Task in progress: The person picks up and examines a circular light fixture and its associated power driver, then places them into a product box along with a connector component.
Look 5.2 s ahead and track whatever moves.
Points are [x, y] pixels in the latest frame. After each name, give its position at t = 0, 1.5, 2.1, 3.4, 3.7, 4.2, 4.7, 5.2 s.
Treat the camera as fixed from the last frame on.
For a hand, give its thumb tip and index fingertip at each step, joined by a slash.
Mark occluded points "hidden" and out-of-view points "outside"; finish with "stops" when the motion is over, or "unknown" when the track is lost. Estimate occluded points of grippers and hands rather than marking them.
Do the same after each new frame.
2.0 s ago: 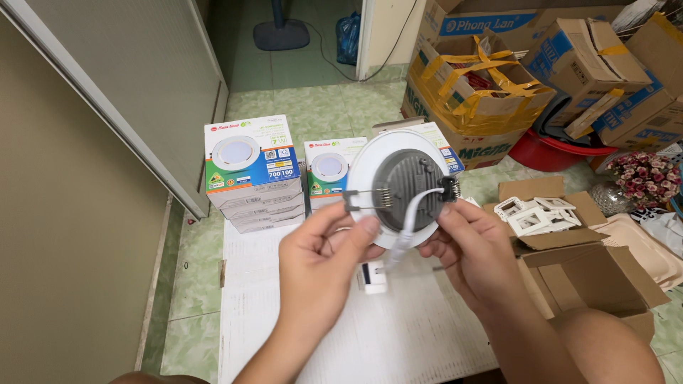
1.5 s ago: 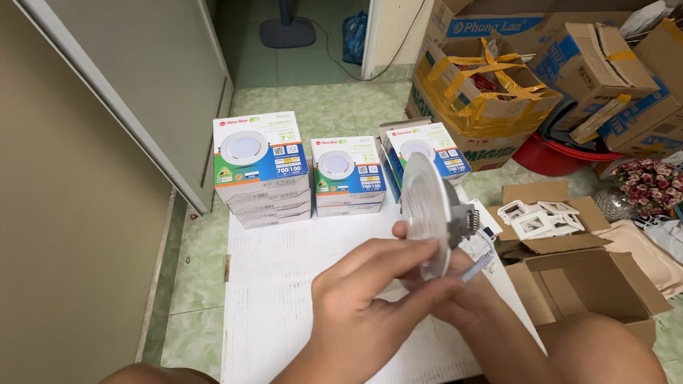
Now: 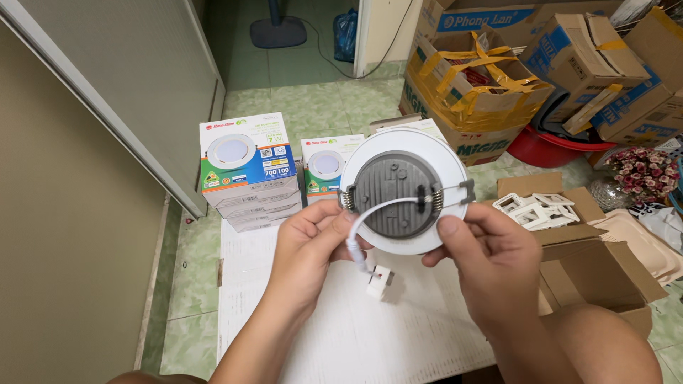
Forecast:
round white downlight with gray back: [402, 192] [465, 186] [328, 278] stops
small white power driver: [380, 282] [425, 337] [399, 281] [374, 298] [377, 298] [381, 297] [387, 288] [390, 288]
left hand: [355, 216]/[360, 224] outside/[460, 346] [391, 256]/[416, 245] [357, 273]/[383, 260] [360, 277]/[386, 259] [359, 282]/[385, 253] [359, 279]/[381, 244] [369, 278]/[383, 252]
right hand: [445, 223]/[438, 219] [508, 201]/[503, 196] [391, 271]/[393, 287] [380, 354]/[392, 309] [367, 335]/[391, 310] [370, 332]/[392, 309] [397, 306]/[391, 317] [404, 305]/[403, 338]

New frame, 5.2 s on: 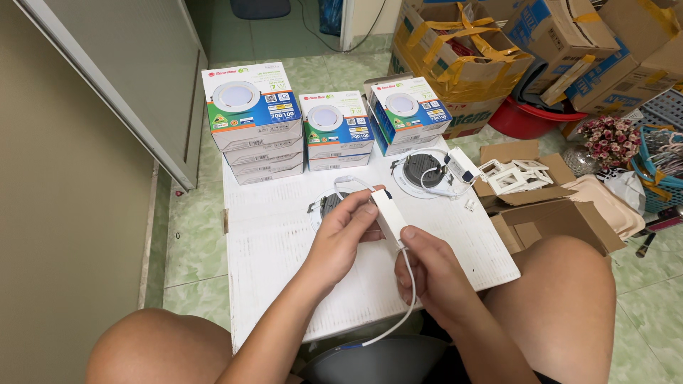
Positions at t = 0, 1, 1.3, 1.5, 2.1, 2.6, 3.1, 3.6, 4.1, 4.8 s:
small white power driver: [391, 218] [393, 226] [393, 226] [391, 225] [388, 225] [386, 225] [380, 227] [383, 227] [381, 227] [381, 221]
left hand: [373, 208]/[383, 188] [377, 208]/[381, 201] [375, 207]/[381, 202] [373, 207]/[380, 201] [370, 208]/[380, 196] [373, 208]/[382, 199] [362, 213]/[380, 199] [375, 215]/[381, 197] [374, 214]/[380, 197] [383, 212]/[370, 212]
right hand: [404, 231]/[403, 260] [409, 241]/[366, 244] [407, 240]/[365, 244] [407, 237]/[365, 245] [407, 231]/[377, 252] [408, 232]/[380, 252] [402, 238]/[395, 267] [391, 246]/[390, 253] [388, 250]/[387, 250] [385, 255]/[398, 242]

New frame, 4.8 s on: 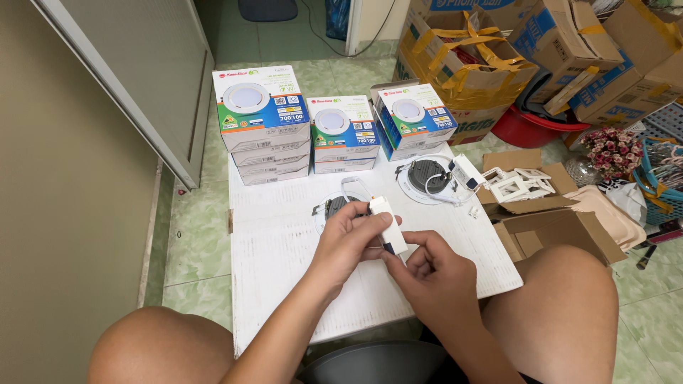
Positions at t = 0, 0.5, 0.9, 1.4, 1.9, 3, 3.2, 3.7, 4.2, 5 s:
round white downlight with gray back: [337, 207] [337, 207] [337, 207] [337, 207] [337, 207] [337, 207] [337, 207] [337, 207] [337, 207] [350, 220]
small white power driver: [386, 225] [364, 215] [352, 216] [356, 222] [375, 219] [358, 193] [352, 196] [340, 198] [360, 222] [348, 245]
left hand: [389, 216]/[376, 216] [362, 202]/[371, 199] [340, 206]/[378, 198] [369, 207]/[366, 212] [360, 198]/[358, 191] [354, 198]/[358, 186] [337, 193]/[355, 191] [316, 193]/[350, 188] [376, 217]/[358, 209] [363, 237]/[339, 225]
right hand: [389, 260]/[402, 247] [374, 305]/[385, 315] [366, 328]/[361, 330] [460, 225]/[458, 212] [383, 234]/[378, 201] [383, 229]/[382, 217] [399, 235]/[399, 228] [392, 257]/[387, 254] [404, 203]/[401, 194] [381, 226]/[368, 202]

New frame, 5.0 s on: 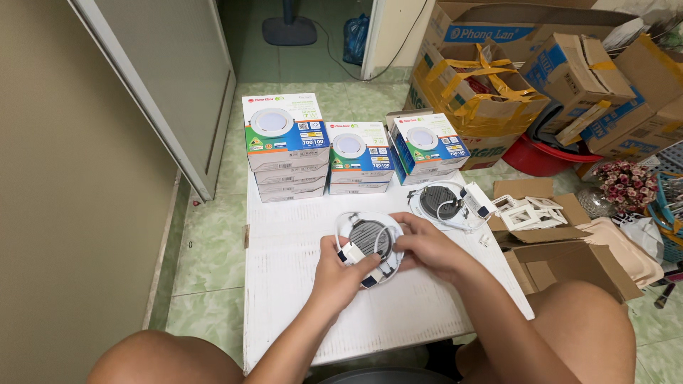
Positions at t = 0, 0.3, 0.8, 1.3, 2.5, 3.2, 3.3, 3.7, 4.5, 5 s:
round white downlight with gray back: [369, 242] [397, 237] [400, 241] [396, 247] [409, 282] [404, 269] [406, 269] [408, 271] [405, 276] [408, 271]
small white power driver: [361, 265] [358, 248] [362, 249] [356, 242] [386, 262] [373, 251] stops
left hand: [375, 258]/[352, 245] [379, 252]/[339, 225] [355, 232]/[358, 215] [387, 243]/[367, 225] [414, 280]/[397, 250] [403, 259]/[395, 223] [403, 258]/[396, 223] [404, 259]/[391, 213] [400, 257]/[396, 231] [398, 252]/[395, 226]
right hand: [393, 248]/[381, 223] [414, 257]/[416, 220] [411, 260]/[422, 222] [409, 269]/[419, 227] [427, 236]/[421, 218] [449, 273]/[438, 256] [444, 281]/[438, 256] [437, 287]/[432, 249] [432, 293]/[430, 251] [430, 293]/[429, 246]

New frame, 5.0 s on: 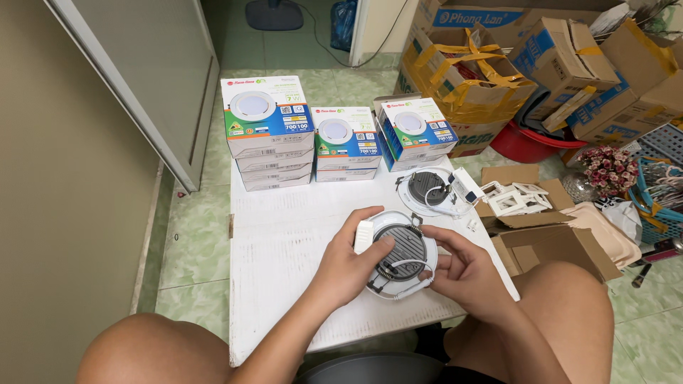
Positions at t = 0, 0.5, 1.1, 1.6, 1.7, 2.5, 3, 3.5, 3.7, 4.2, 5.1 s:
round white downlight with gray back: [398, 254] [398, 252] [398, 256] [399, 255] [401, 253] [426, 236] [433, 247] [435, 246] [437, 245] [448, 239] [362, 207]
small white power driver: [363, 237] [361, 236] [364, 240] [368, 239] [375, 240] [396, 221] [401, 229] [403, 228] [408, 226] [419, 233] [323, 225]
white and blue product box: [418, 127] [418, 127] [418, 127] [418, 127] [418, 127] [418, 127] [434, 119] [426, 122] [439, 121] [396, 182] [350, 269]
left hand: [388, 237]/[385, 211] [386, 235]/[381, 211] [392, 243]/[389, 220] [392, 236]/[384, 213] [387, 231]/[375, 206] [385, 192]/[377, 188] [449, 129]/[398, 103] [434, 116]/[401, 92] [433, 106]/[413, 96] [389, 152]/[367, 127] [351, 200]/[356, 177]
right hand: [421, 278]/[419, 231] [436, 267]/[419, 230] [419, 281]/[420, 231] [418, 280]/[417, 240] [419, 277]/[422, 237] [442, 261]/[451, 225] [448, 274]/[457, 240] [449, 274]/[462, 239] [453, 274]/[464, 239] [459, 274]/[475, 228] [389, 226]/[380, 178]

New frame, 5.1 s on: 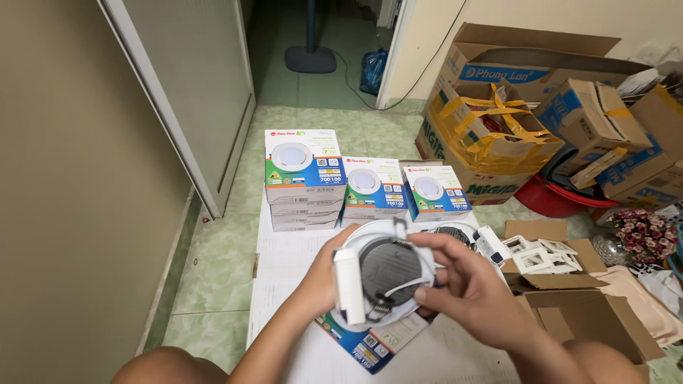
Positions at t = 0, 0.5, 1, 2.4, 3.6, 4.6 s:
round white downlight with gray back: [388, 272] [416, 230] [396, 241] [380, 272] [378, 258] [407, 238]
small white power driver: [349, 286] [378, 235] [356, 239] [346, 264] [350, 257] hidden
white and blue product box: [371, 333] [384, 293] [376, 296] [372, 300] [382, 272] [420, 254]
small white connector: hidden hidden hidden hidden [500, 289] [429, 221]
left hand: [378, 262]/[384, 238] [365, 267]/[373, 224] [364, 262]/[357, 235] [351, 292]/[345, 255] [355, 279]/[342, 245] [436, 240]/[434, 212]
right hand: [415, 296]/[408, 244] [439, 257]/[446, 215] [434, 264]/[421, 224] [421, 275]/[421, 252] [495, 301]/[505, 280] [443, 234]/[440, 214]

